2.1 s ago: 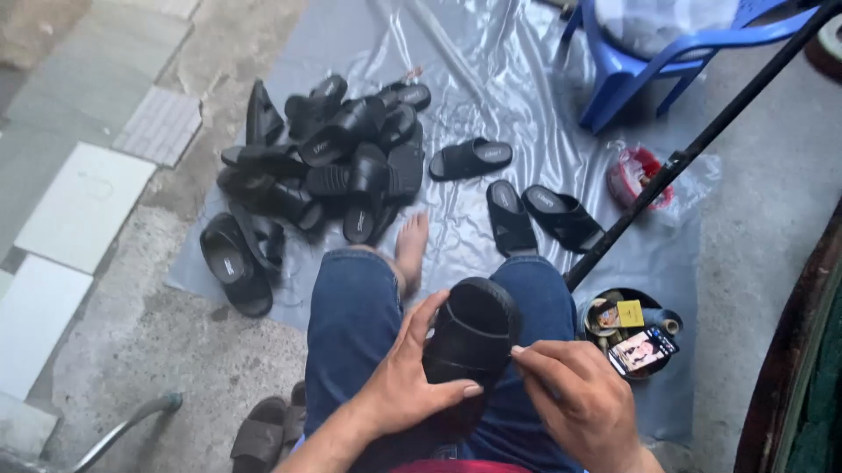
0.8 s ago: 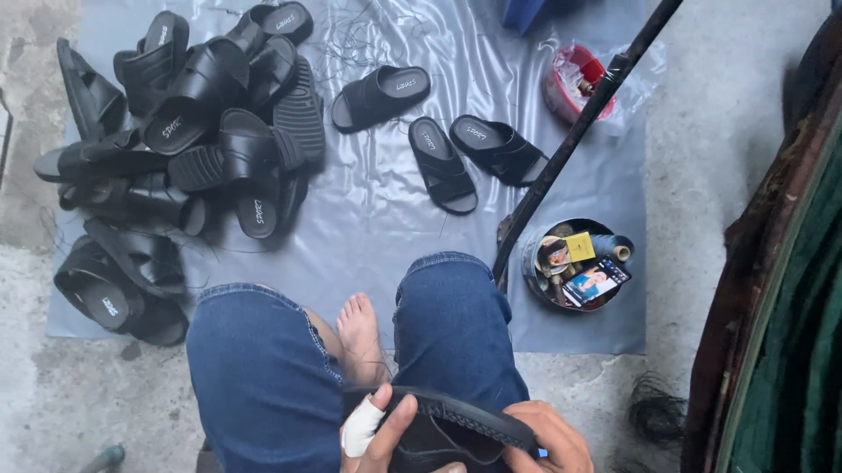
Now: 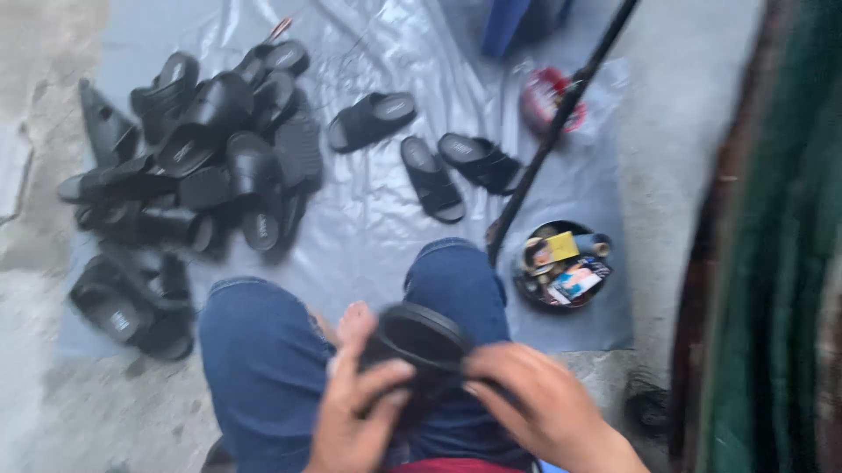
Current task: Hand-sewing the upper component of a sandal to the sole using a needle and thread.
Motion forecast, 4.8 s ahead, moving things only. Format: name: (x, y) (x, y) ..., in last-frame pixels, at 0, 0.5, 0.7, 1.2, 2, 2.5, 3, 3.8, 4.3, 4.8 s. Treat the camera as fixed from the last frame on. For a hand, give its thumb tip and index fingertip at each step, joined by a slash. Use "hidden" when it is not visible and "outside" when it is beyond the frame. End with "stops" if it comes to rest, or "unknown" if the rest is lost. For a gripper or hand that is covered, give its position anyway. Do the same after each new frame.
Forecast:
black slide sandal: (414, 368) (373, 395) (389, 405) (373, 387) (363, 400) (366, 399) (369, 396) (368, 398) (367, 392) (368, 390)
left hand: (400, 388)/(411, 373) (360, 403)/(353, 342) (405, 431)/(374, 327) (396, 411)/(371, 309) (354, 449)/(330, 421) (366, 469)/(358, 445) outside (360, 419)/(345, 403) (361, 402)/(352, 402) (359, 406)/(352, 408)
right hand: (470, 392)/(467, 371) (420, 417)/(433, 404) (429, 391)/(442, 383) (411, 361)/(416, 351) (405, 365)/(398, 356) (401, 360)/(417, 355) (406, 360)/(412, 344) (400, 362)/(401, 346) stops

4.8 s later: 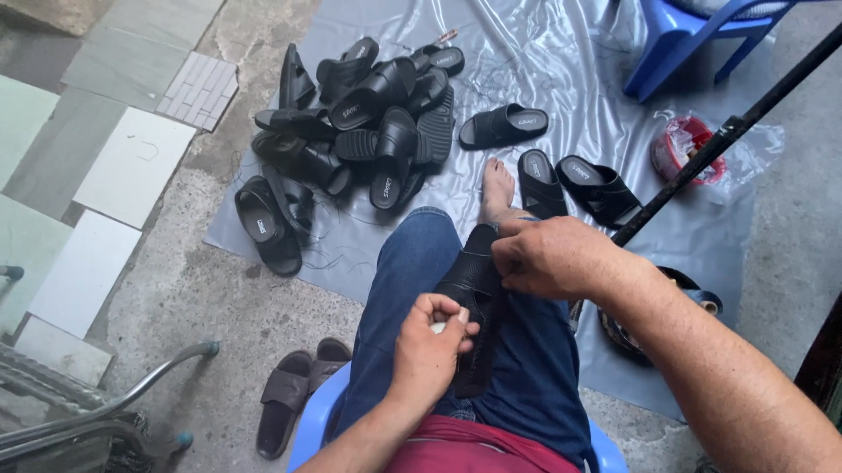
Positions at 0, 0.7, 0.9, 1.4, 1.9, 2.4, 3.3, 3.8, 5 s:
brass-handled sewing awl: hidden hidden hidden hidden hidden (537, 288) (522, 311) (660, 271) (528, 295)
left hand: (463, 313)/(458, 311) (476, 310)/(460, 300) (477, 307)/(460, 296) (480, 302)/(463, 291) (473, 307)/(466, 305) (494, 313)/(493, 270) (487, 306)/(493, 302) (470, 304)/(476, 302) (457, 327)/(448, 307)
right hand: (509, 285)/(515, 272) (509, 283)/(513, 271) (511, 283)/(508, 273) (507, 280)/(505, 270) (539, 301)/(500, 279) (559, 318)/(523, 277) (508, 310)/(515, 309) (647, 264)/(645, 233) (504, 292)/(502, 278)

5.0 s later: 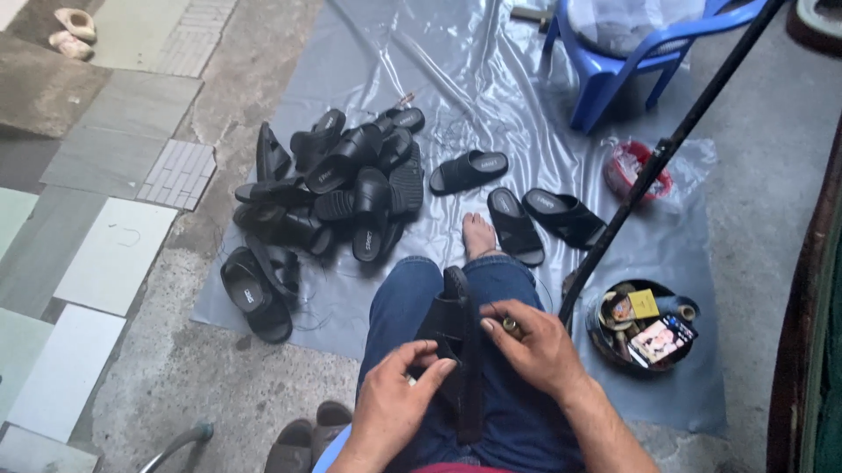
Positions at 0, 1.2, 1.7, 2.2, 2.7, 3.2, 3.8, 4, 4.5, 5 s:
black slide sandal: (455, 348) (449, 355) (457, 347) (455, 358) (449, 353) (450, 356) (449, 341) (460, 350) (464, 371) (460, 362)
brass-handled sewing awl: (508, 325) (556, 327) (502, 329) (504, 331) (510, 338) (508, 344) (508, 344) (517, 337) (538, 363) (527, 402)
left hand: (448, 365)/(437, 348) (279, 382)/(282, 386) (409, 396)/(399, 376) (421, 374)/(411, 341) (444, 358)/(444, 366) (447, 365)/(454, 347) (465, 371)/(466, 354) (468, 375)/(466, 353) (422, 403)/(437, 394) (463, 314)/(459, 306)
right hand: (486, 325)/(482, 312) (529, 319)/(527, 295) (483, 319)/(488, 320) (483, 324)/(483, 323) (481, 335)/(478, 333) (476, 335)/(477, 331) (487, 339)/(485, 329) (492, 340)/(491, 331) (510, 359)/(510, 356) (498, 390)/(507, 381)

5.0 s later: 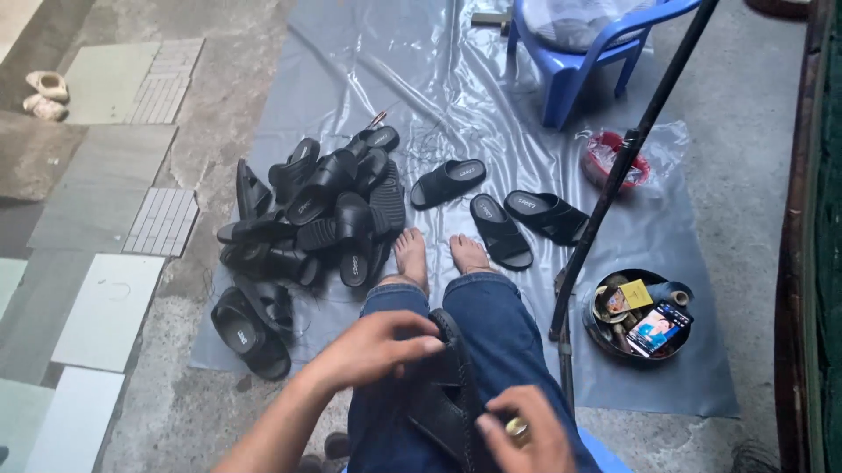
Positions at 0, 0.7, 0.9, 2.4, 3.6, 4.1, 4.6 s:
black slide sandal: (445, 392) (443, 377) (443, 372) (443, 388) (448, 391) (458, 397) (457, 398)
brass-handled sewing awl: (514, 426) hidden hidden (464, 357) (460, 350) hidden hidden
left hand: (436, 347)/(434, 337) (444, 356)/(433, 352) (444, 355)/(435, 346) (447, 393)/(435, 329) (455, 384)/(440, 326) (468, 376)/(452, 322) (469, 376)/(451, 323)
right hand: (485, 417)/(493, 407) (472, 405)/(479, 418) (473, 400)/(480, 417) (494, 379)/(463, 357) (491, 364)/(456, 351) (479, 364)/(466, 346) (479, 363)/(466, 351)

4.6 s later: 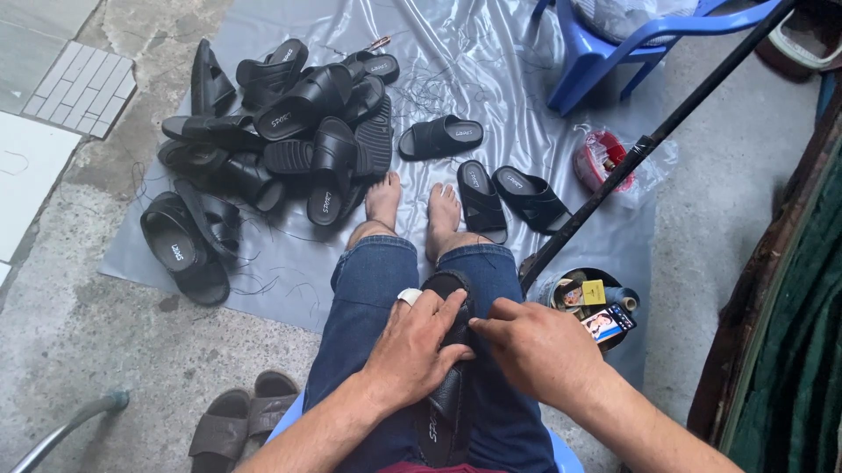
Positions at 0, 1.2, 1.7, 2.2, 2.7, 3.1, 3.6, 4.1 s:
black slide sandal: (449, 371) (446, 370) (445, 357) (442, 351) (443, 357) (447, 357) (450, 359) (451, 366)
left hand: (469, 352)/(462, 294) (458, 348)/(460, 291) (434, 349)/(429, 315) (454, 356)/(454, 325) (393, 337)/(392, 333) (452, 308)/(459, 302) (452, 328)/(438, 306) (449, 328)/(452, 315)
right hand: (487, 343)/(472, 327) (467, 337)/(472, 332) (473, 354)/(473, 329) (468, 337)/(467, 322) (473, 346)/(479, 326) stops

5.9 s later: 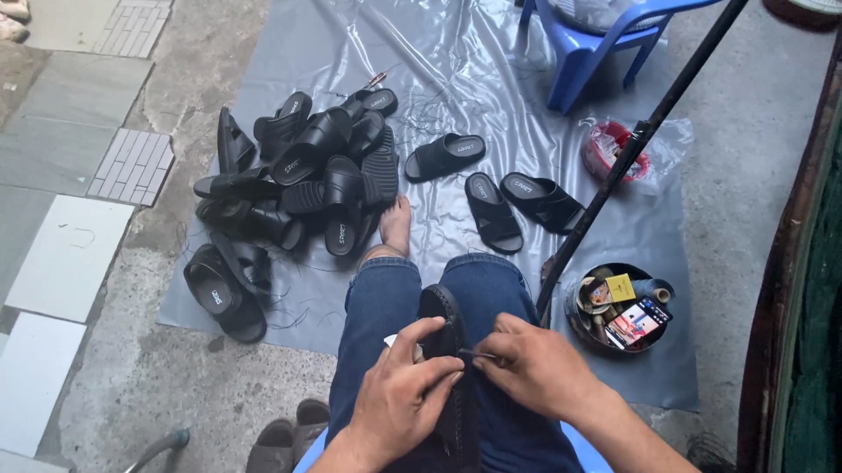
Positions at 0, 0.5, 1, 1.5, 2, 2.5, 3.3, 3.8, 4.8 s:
brass-handled sewing awl: (484, 355) (527, 346) (492, 338) (504, 344) (512, 371) (515, 350) (459, 333) stops
left hand: (455, 378)/(460, 368) (424, 364)/(439, 331) (285, 243)/(317, 259) (411, 324)/(433, 307) (361, 337)/(386, 316) (423, 365)/(415, 307) (443, 363)/(437, 310) (443, 363)/(439, 309) (455, 361)/(444, 312)
right hand: (480, 364)/(479, 360) (542, 337)/(525, 312) (466, 340)/(467, 340) (472, 342)/(467, 343) (481, 379)/(483, 383) (539, 369)/(508, 344) (488, 344)/(454, 335) (490, 344)/(453, 335) (480, 343)/(455, 336)

